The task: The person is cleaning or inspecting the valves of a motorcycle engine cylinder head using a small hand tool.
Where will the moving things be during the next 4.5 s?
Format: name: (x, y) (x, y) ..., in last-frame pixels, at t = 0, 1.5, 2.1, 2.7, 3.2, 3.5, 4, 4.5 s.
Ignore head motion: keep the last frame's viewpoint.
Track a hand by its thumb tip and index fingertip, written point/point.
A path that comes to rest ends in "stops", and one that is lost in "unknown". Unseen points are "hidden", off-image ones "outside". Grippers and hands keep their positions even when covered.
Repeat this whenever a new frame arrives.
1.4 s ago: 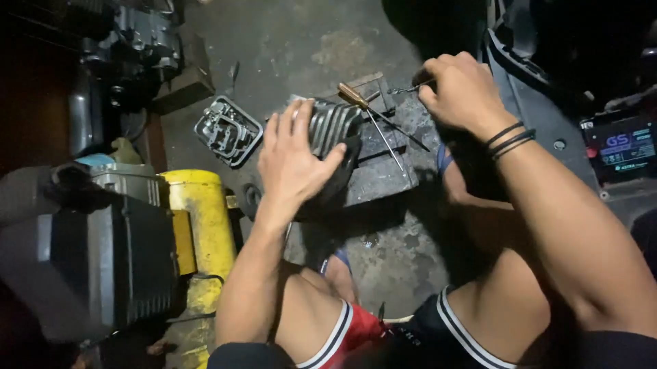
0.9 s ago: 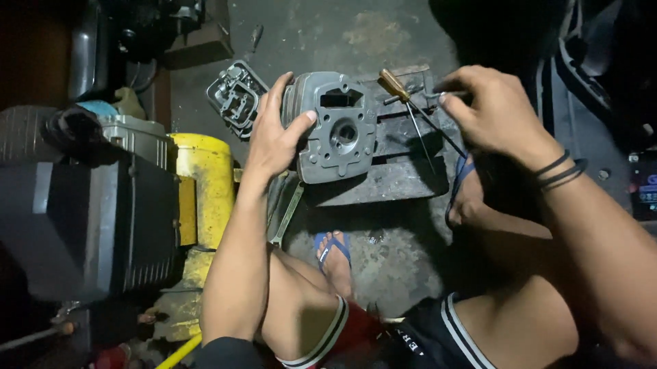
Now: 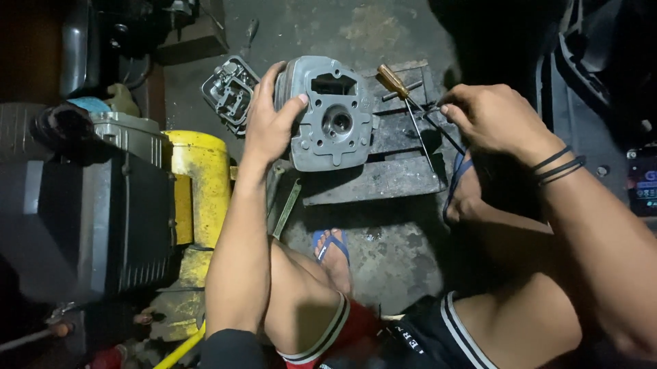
gray finned cylinder head: (325, 113) (329, 111) (328, 114) (316, 102) (331, 112) (337, 113) (346, 120) (343, 119)
small metal T-handle valve tool: (436, 108) (459, 97) (505, 49) (441, 93) (385, 87) (400, 101) (373, 104) (379, 103)
left hand: (301, 101)/(282, 66) (310, 97)/(285, 64) (307, 102)/(281, 69) (304, 91)/(273, 52) (329, 116)/(302, 62) (334, 114)/(315, 62) (342, 118)/(319, 64) (341, 120)/(320, 69)
right hand: (448, 109)/(450, 102) (475, 96)/(474, 91) (520, 50)/(530, 49) (453, 104)/(455, 88) (401, 88)/(406, 77) (412, 105)/(408, 92) (391, 103)/(397, 93) (406, 104)/(395, 98)

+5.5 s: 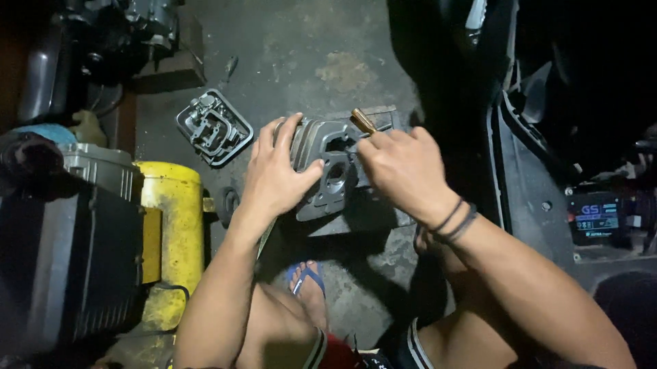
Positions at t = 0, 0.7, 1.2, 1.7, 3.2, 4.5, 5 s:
small metal T-handle valve tool: (352, 150) (363, 152) (419, 150) (357, 186) (349, 188) (337, 183) (338, 190)
left hand: (321, 165)/(300, 114) (320, 165)/(296, 113) (300, 142)/(275, 113) (298, 137)/(280, 113) (304, 140)/(301, 119) stops
right hand: (366, 152)/(367, 154) (382, 153)/(381, 152) (433, 160)/(440, 149) (369, 187)/(375, 181) (358, 194)/(365, 194) (346, 187)/(353, 194) (346, 199)/(359, 204)

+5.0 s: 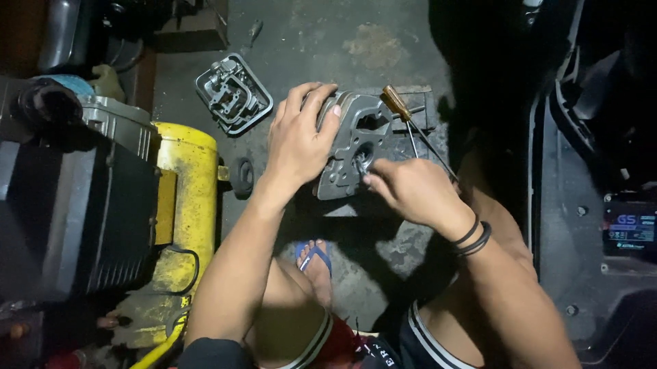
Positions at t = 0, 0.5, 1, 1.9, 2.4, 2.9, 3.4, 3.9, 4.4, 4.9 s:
small metal T-handle valve tool: (363, 169) (369, 162) (370, 152) (368, 159) (367, 170) (361, 166) (375, 156) (369, 160) (367, 163) (371, 157)
right hand: (372, 179)/(383, 186) (378, 168)/(388, 175) (384, 155)/(392, 164) (384, 163)/(385, 167) (376, 176)/(386, 178) (369, 173)/(380, 181) (390, 165)/(394, 161) (380, 161)/(390, 168) (377, 164)/(390, 177) (389, 163)/(390, 163)

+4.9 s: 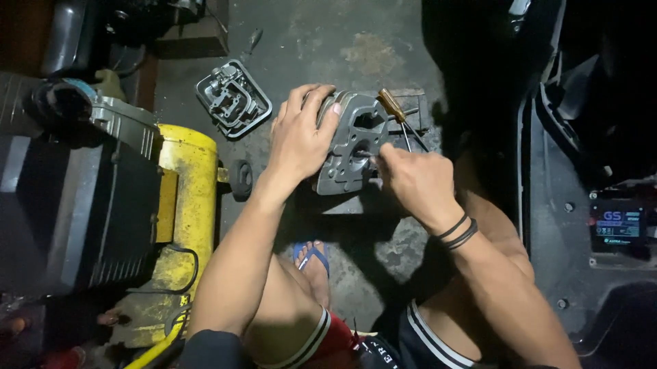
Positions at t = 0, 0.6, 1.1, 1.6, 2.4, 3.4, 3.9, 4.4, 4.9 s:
right hand: (387, 162)/(388, 163) (379, 165)/(388, 164) (369, 173)/(385, 152) (370, 160)/(376, 176) (378, 163)/(387, 172) (383, 172)/(389, 170) (370, 177)/(389, 160) (371, 166)/(385, 177) (376, 171)/(388, 170)

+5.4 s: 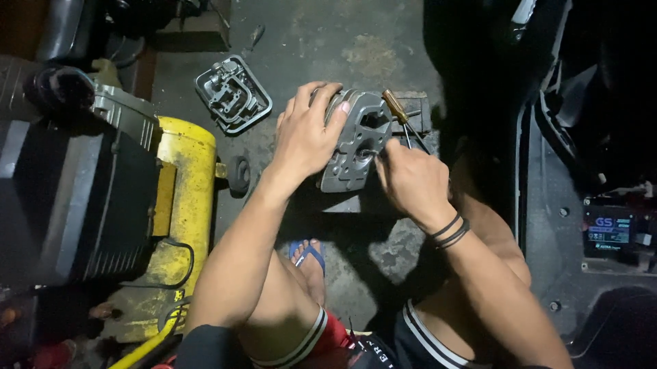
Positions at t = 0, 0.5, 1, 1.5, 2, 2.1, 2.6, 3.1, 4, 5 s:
right hand: (379, 162)/(392, 159) (382, 158)/(395, 153) (386, 142)/(386, 157) (386, 167)/(392, 175) (388, 166)/(392, 160) (377, 169)/(386, 171) (372, 164)/(374, 165) (381, 169)/(389, 156) (388, 165)/(395, 161) (383, 160)/(386, 164)

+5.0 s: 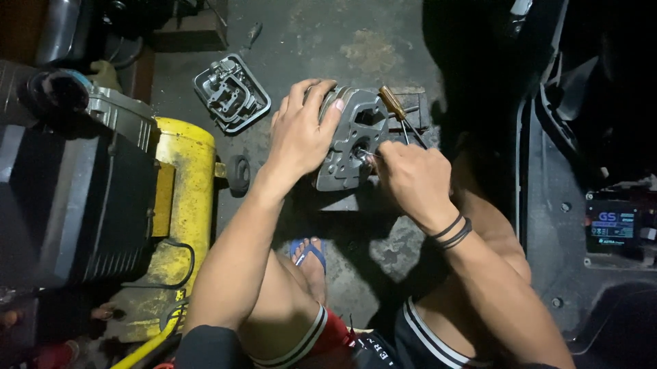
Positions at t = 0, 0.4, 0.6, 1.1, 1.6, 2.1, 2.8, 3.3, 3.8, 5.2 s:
right hand: (380, 155)/(384, 160) (377, 161)/(388, 167) (381, 158)/(388, 151) (372, 155)/(383, 158) (384, 155)/(387, 157) (379, 164)/(393, 173) (392, 162)/(395, 153) (386, 184)/(377, 162) (382, 176)/(377, 166) (382, 163)/(393, 153)

